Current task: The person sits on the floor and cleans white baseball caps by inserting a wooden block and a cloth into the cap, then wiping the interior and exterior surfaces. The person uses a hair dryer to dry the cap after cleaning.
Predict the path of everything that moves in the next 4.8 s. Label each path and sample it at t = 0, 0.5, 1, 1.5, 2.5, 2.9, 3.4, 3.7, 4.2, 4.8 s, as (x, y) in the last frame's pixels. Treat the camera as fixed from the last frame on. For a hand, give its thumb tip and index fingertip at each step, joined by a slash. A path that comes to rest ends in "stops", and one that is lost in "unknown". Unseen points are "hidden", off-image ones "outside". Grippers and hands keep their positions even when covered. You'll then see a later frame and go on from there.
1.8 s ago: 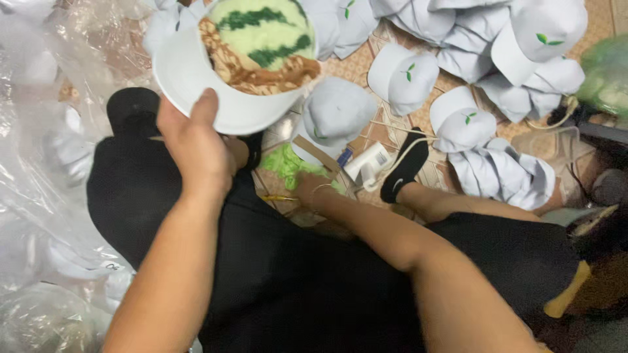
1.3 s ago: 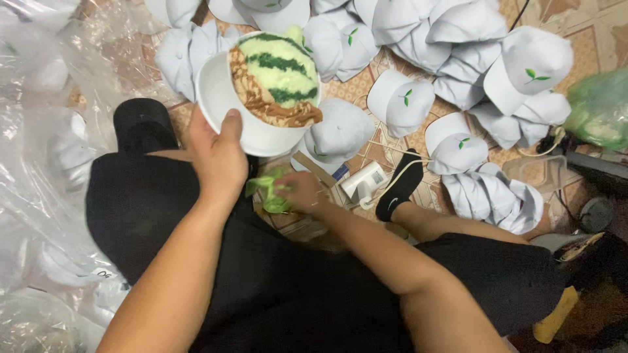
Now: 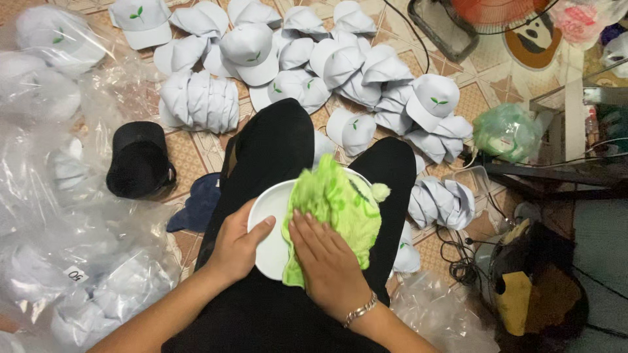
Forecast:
white cap with green sprout logo: (289, 226) (290, 235) (296, 237) (295, 234) (295, 232) (291, 231) stops
watermelon plush toy: (361, 192) (359, 188) (353, 186) (354, 181) (354, 181) (354, 181) stops
left hand: (273, 219)/(280, 204) (274, 233)/(277, 213) (289, 217)/(295, 200) (281, 217)/(288, 201) (288, 259)/(292, 254) (283, 256)/(292, 253) (283, 265)/(286, 273) (281, 263)/(286, 264) (280, 256)/(287, 237) (288, 257)/(291, 251)
right hand: (302, 249)/(294, 215) (301, 252)/(297, 238) (302, 239)/(302, 203) (301, 216)/(322, 190) (310, 256)/(306, 241) (320, 257)/(323, 235) (303, 252)/(303, 253) (305, 255)/(298, 246) (297, 247)/(286, 231) (315, 260)/(307, 252)

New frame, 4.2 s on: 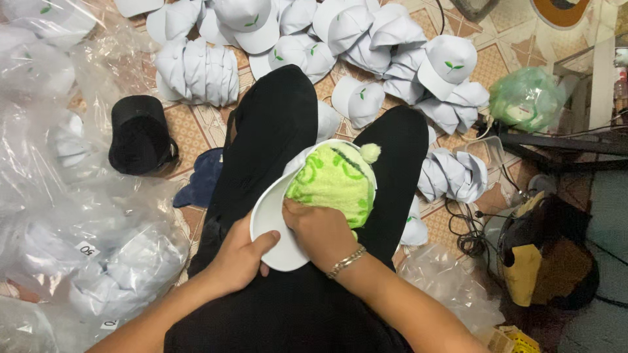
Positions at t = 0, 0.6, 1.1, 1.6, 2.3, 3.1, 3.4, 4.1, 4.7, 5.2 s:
white cap with green sprout logo: (289, 208) (287, 211) (290, 212) (291, 216) (295, 216) (293, 211) (290, 213) (277, 218) (316, 212) (331, 209)
watermelon plush toy: (351, 160) (353, 160) (359, 163) (345, 184) (347, 180) (343, 177) (339, 180) (330, 190) hidden hidden
light green cloth: (332, 184) (329, 188) (331, 185) (306, 192) (302, 195) (309, 204) (300, 200) (289, 197) hidden hidden
left hand: (277, 234)/(284, 215) (285, 236)/(289, 229) (277, 232)/(281, 222) (281, 214)/(287, 189) (283, 198)/(286, 186) (293, 244)/(293, 238) (281, 250)/(284, 242) (276, 247)/(280, 241) (310, 291)/(300, 279) (290, 242)/(283, 242)
right hand: (295, 225)/(284, 208) (312, 238)/(304, 230) (310, 220)/(313, 214) (299, 231)/(295, 218) (304, 209)/(306, 184) (331, 235)/(331, 221) (304, 232)/(295, 229) (294, 247)/(280, 225) (302, 237)/(304, 234) (302, 227)/(308, 225)

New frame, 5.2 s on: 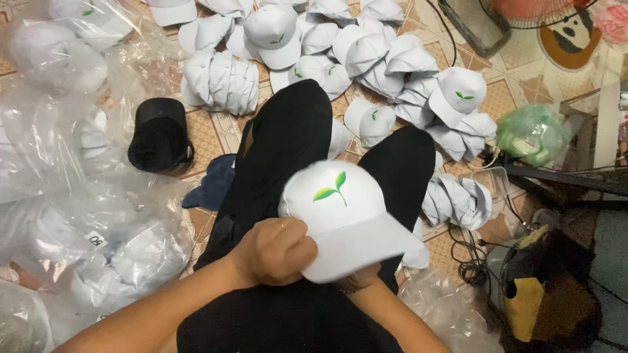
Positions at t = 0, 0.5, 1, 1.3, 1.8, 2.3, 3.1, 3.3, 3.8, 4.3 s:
white cap with green sprout logo: (343, 218) (315, 192) (327, 167) (320, 192) (328, 236) (345, 195) (235, 89) (214, 95) (200, 94) (243, 50)
watermelon plush toy: hidden (348, 211) (347, 195) (354, 203) (345, 220) (336, 236) (282, 92) (264, 95) (254, 102) (281, 92)
light green cloth: hidden (341, 202) (326, 174) hidden hidden hidden (238, 76) (215, 81) (209, 86) (250, 63)
navy and yellow cloth: (211, 184) (211, 184) (211, 184) (211, 184) (211, 184) (211, 184) (211, 184) (211, 184) (237, 180) (263, 175)
left hand: (304, 246)/(298, 245) (295, 224)/(289, 222) (305, 196)/(309, 163) (300, 222)/(326, 194) (303, 228)/(283, 185) (319, 209)/(303, 153) (215, 73)/(225, 84) (197, 89)/(202, 94) (186, 104)/(203, 118) (221, 68)/(233, 81)
right hand: (314, 234)/(319, 233) (286, 207)/(292, 206) (303, 215)/(302, 201) (314, 237)/(313, 227) (347, 226)/(366, 192) (361, 205)/(372, 186) (304, 191)/(310, 193) (284, 204)/(285, 203) (221, 193)/(219, 191) (269, 181)/(267, 175)

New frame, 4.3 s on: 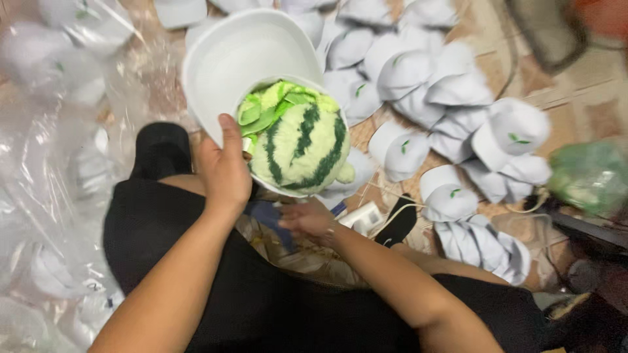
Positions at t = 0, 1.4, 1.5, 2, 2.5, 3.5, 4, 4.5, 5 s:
white cap with green sprout logo: (260, 88) (378, 258) (377, 254) (370, 240) (373, 242) (369, 248) (392, 293) (372, 308) (392, 309)
watermelon plush toy: (302, 145) (427, 304) (423, 300) (415, 298) (417, 299) (374, 348) outside hidden hidden
navy and yellow cloth: (272, 222) (380, 328) (377, 310) (383, 340) (386, 306) outside outside hidden hidden
left hand: (227, 115)/(244, 122) (341, 252)/(348, 230) (336, 251)/(343, 226) (334, 242)/(321, 246) (338, 250)/(319, 261) (334, 230)/(361, 231) (357, 345)/(393, 310) (350, 324)/(340, 249) (367, 298)/(354, 241)
right hand: (280, 221)/(279, 209) (351, 320)/(348, 292) (339, 307)/(346, 286) (330, 314)/(342, 291) (329, 311)/(323, 284) (402, 297)/(405, 280) (414, 312)/(448, 321) (376, 301)/(417, 259) (401, 289)/(433, 260)

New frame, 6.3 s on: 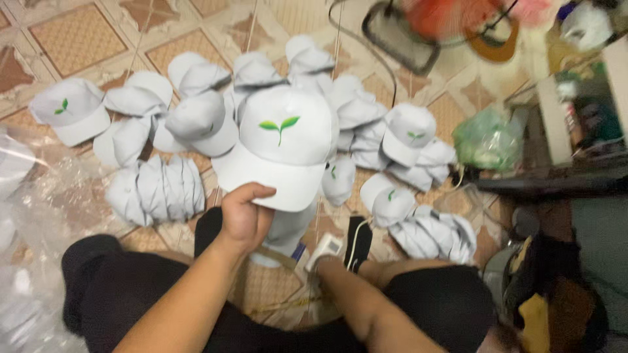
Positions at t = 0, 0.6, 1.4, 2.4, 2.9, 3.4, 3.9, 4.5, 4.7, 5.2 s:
white cap with green sprout logo: (280, 145) (287, 125) (286, 120) (301, 128) (292, 128) (298, 133) (300, 136) (300, 139) stops
white hair dryer: (325, 252) (340, 232) (425, 160) (438, 169) (420, 157) (422, 163) (408, 167) (394, 173) (389, 173) (375, 175)
left hand: (267, 190)/(277, 171) (276, 165)/(282, 147) (290, 166)/(297, 163) (297, 177)/(304, 167) (290, 177)/(296, 167) (297, 183)/(302, 162) (297, 186)/(302, 171) (298, 191)/(305, 171) (298, 192)/(304, 176) (297, 197)/(303, 182)
right hand: (317, 277)/(323, 272) (351, 244)/(349, 249) (397, 183)/(392, 195) (427, 204)/(405, 211) (453, 200)/(390, 188) (437, 217)/(392, 182) (448, 203)/(395, 183) (441, 204)/(385, 187) (435, 201)/(379, 189) (424, 197)/(370, 193)

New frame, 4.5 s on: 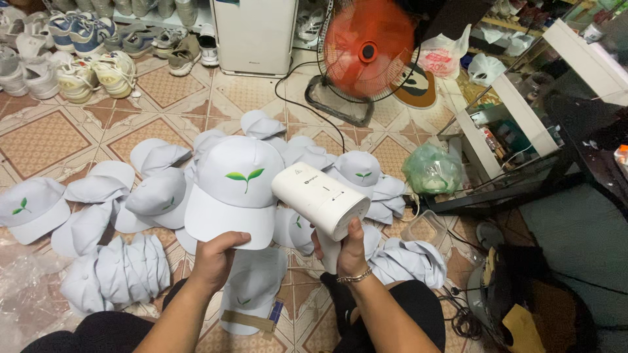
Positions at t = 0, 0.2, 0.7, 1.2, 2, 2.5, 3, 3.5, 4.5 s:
white cap with green sprout logo: (237, 190) (236, 191) (234, 193) (231, 194) (231, 192) (230, 194) (230, 196) (271, 218) (245, 205)
white hair dryer: (321, 202) (318, 203) (305, 208) (304, 209) (315, 201) (308, 205) (301, 210) (356, 181) (332, 195)
left hand: (242, 236)/(247, 217) (243, 238)/(247, 222) (242, 242)/(246, 227) (241, 241)/(245, 224) (239, 240)/(241, 223) (240, 241)/(241, 222) (242, 242)/(243, 222) (256, 265)/(265, 236) (246, 249)/(248, 236)
right hand: (360, 220)/(320, 216) (356, 218)/(315, 220) (345, 216)/(307, 225) (345, 215)/(304, 229) (354, 210)/(306, 232) (348, 212)/(303, 234) (351, 216)/(304, 232) (305, 215)/(332, 208) (318, 223)/(326, 217)

